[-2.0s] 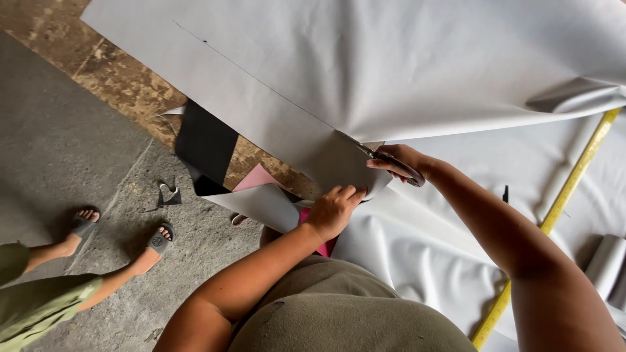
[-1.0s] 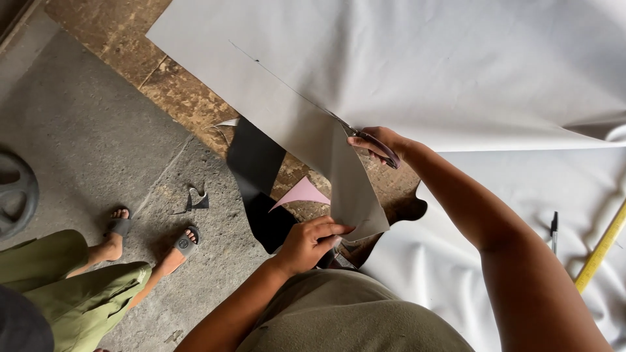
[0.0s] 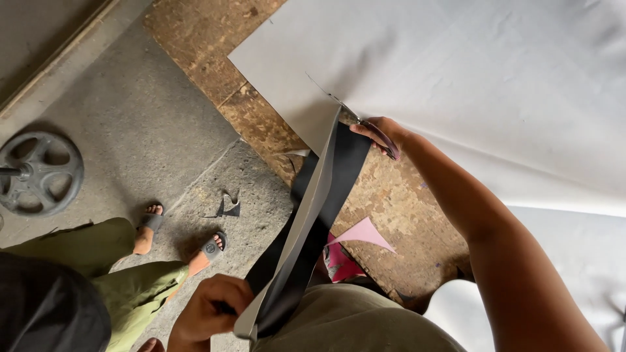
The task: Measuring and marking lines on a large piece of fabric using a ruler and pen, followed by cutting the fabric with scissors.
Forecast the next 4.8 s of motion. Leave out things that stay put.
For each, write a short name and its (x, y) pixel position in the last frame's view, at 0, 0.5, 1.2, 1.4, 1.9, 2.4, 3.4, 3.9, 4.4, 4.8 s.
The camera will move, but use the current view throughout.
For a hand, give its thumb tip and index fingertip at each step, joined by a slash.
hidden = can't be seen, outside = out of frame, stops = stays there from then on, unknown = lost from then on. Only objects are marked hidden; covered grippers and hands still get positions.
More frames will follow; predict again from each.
scissors with dark maroon handles: (368, 126) (327, 88) (268, 40) (286, 51) outside (494, 230) (483, 243) stops
long light grey fabric strip: (313, 186) (274, 189) (206, 230) (217, 247) (259, 308) outside outside outside outside outside
long black fabric strip: (318, 215) (315, 204) (270, 224) (260, 229) (221, 250) (333, 315) outside (380, 297) (423, 347) outside
left hand: (247, 323)/(246, 321) (149, 294)/(151, 298) (104, 285)/(112, 283) unknown
right hand: (350, 126)/(360, 135) (308, 85)/(321, 97) (244, 31)/(267, 51) (261, 38)/(285, 61) outside (477, 231)/(492, 224) outside outside outside outside

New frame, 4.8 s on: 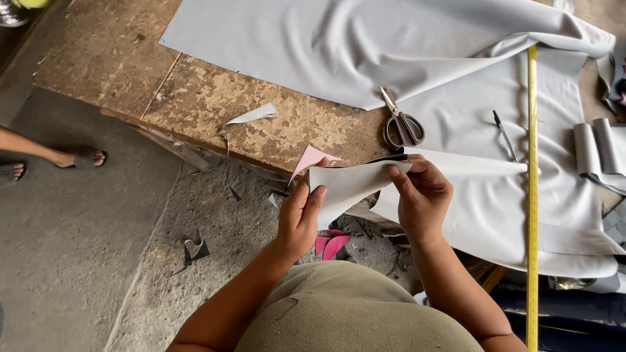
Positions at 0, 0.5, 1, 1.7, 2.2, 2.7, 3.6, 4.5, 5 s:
scissors with dark maroon handles: (399, 120) (399, 120) (399, 120) (399, 120) (399, 120) (399, 120) (399, 120) (399, 120) (392, 131)
long light grey fabric strip: (352, 188) (356, 191) (381, 204) (390, 203) (345, 192) (357, 194) (335, 64) (314, 83) (312, 88)
long black fabric strip: (389, 158) hidden hidden hidden hidden hidden (368, 149) hidden hidden
left hand: (319, 190)/(323, 163) (289, 61)/(284, 31) (323, 48)/(338, 50) (360, 193)/(370, 195) (335, 192)/(340, 174) (293, 193)/(300, 183) (228, 2)/(214, 10) (359, 166)/(360, 154) (345, 169)/(342, 155)
right hand: (391, 169)/(396, 172) (403, 180)/(414, 184) (429, 197)/(442, 204) (426, 188)/(454, 186) (364, 172)/(360, 170) (471, 199)/(440, 193) (478, 155)/(473, 156) (386, 150)/(385, 145) (389, 155)/(403, 129)

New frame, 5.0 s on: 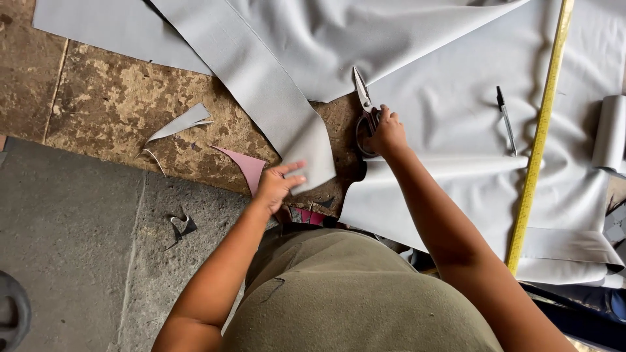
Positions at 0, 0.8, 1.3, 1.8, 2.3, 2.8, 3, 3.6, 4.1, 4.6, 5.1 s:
scissors with dark maroon handles: (369, 112) (358, 172) (317, 190) (312, 188) (308, 185) (314, 183) (310, 180) (308, 168) (297, 159) (306, 175) (298, 161)
long light grey fabric strip: (252, 76) (238, 65) (229, 58) (228, 65) (233, 73) (234, 70) (234, 69) (228, 63) (225, 69) stops
left hand: (304, 180)/(301, 159) outside (282, 158)/(277, 135) (286, 168)/(283, 146) (289, 175)/(285, 151) (292, 183)/(287, 157) (291, 184)/(286, 159) (290, 189)/(288, 165) (287, 196)/(286, 172) (276, 189)/(277, 165) (276, 195)/(279, 169)
right hand: (365, 144)/(382, 108) (338, 197)/(340, 172) (304, 189)/(309, 198) (296, 186)/(306, 193) (294, 182)/(302, 198) (300, 176)/(308, 190) (295, 174)/(303, 189) (291, 157)/(303, 175) (277, 149)/(293, 164) (291, 170)/(306, 180) (276, 151)/(294, 165)

